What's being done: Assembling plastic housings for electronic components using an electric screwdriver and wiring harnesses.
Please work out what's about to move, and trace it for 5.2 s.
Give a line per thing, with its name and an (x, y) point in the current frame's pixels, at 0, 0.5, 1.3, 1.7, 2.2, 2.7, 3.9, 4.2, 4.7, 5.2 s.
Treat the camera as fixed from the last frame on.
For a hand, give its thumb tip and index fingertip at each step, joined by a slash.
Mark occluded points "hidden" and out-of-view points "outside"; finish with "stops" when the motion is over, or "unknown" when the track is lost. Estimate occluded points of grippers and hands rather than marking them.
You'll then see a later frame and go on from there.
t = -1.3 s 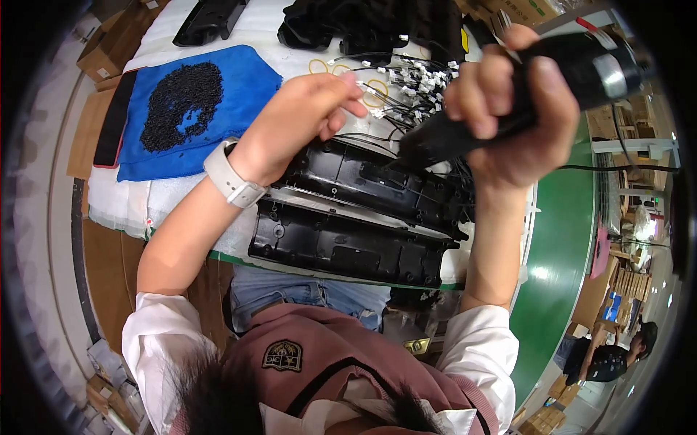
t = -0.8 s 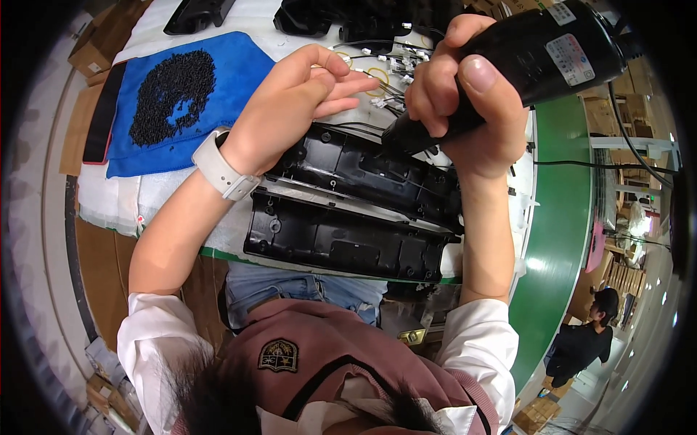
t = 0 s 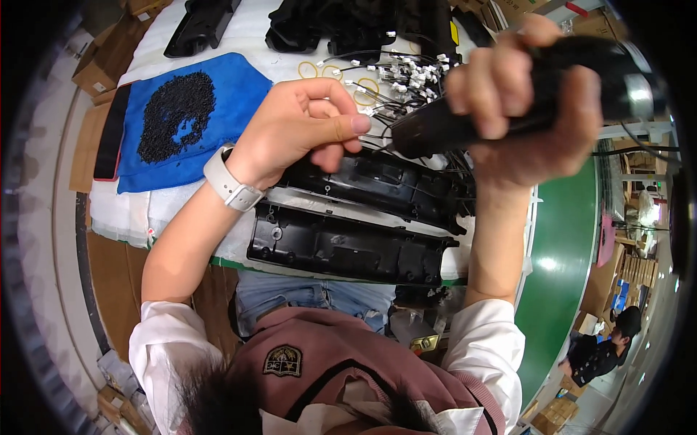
black electric screwdriver: (528, 100) (525, 119) (499, 106) (575, 143) (583, 162) (559, 149) (440, 354) (425, 357) (421, 369) (480, 362)
black wire harness with small module: hidden hidden hidden hidden hidden hidden (258, 237) (259, 240) (278, 241) (298, 242)
small black screw: (364, 137) (367, 121) (374, 127) (451, 146) hidden hidden hidden hidden hidden hidden
left hand: (364, 122)/(355, 126) (373, 133)/(354, 132) (376, 127)/(362, 135) (420, 143)/(421, 137) (424, 86)/(421, 82) outside (355, 259)/(353, 255) (357, 260)/(356, 256) (352, 256)/(355, 255) (175, 113)/(165, 116)
right hand: (601, 98)/(531, 18) (646, 177)/(610, 72) (630, 122)/(579, 55) unknown

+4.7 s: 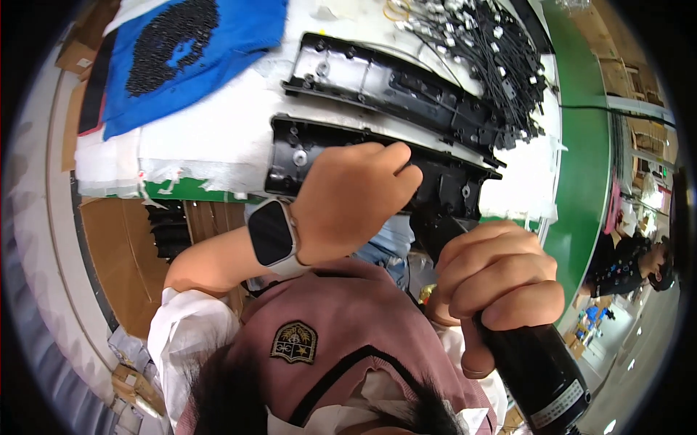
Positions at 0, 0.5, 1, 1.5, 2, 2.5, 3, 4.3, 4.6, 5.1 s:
black electric screwdriver: (501, 315) (547, 309) (543, 301) (553, 293) (552, 275) (533, 288) (496, 308) (491, 313) (528, 354) (586, 255)
black plastic housing shell: (383, 169) (383, 169) (383, 169) (383, 169) (383, 169) (383, 169) (384, 176) (389, 174) (388, 180) (441, 127)
black wire harness with small module: (301, 170) (325, 171) (325, 171) (325, 171) (325, 171) (325, 171) (282, 147) (295, 148) (383, 200) hidden
small black screw: hidden hidden hidden hidden (398, 215) (397, 246) (403, 193) hidden hidden hidden
left hand: (390, 186)/(395, 184) (176, 40)/(163, 44) (173, 25)/(169, 27) (159, 29)/(155, 30) (370, 214)/(375, 205) (380, 250)/(387, 239) (353, 198)/(365, 185) (365, 196)/(372, 191) (355, 217)/(369, 197) (400, 90)/(407, 48)
right hand: (457, 388)/(494, 317) (541, 371)/(570, 315) (522, 360)/(561, 299) (533, 362)/(574, 291) (599, 339)/(615, 288) (581, 353)/(595, 300) (472, 396)/(508, 344) (448, 388)/(481, 318) (517, 433)/(544, 408) (567, 251)/(583, 213)

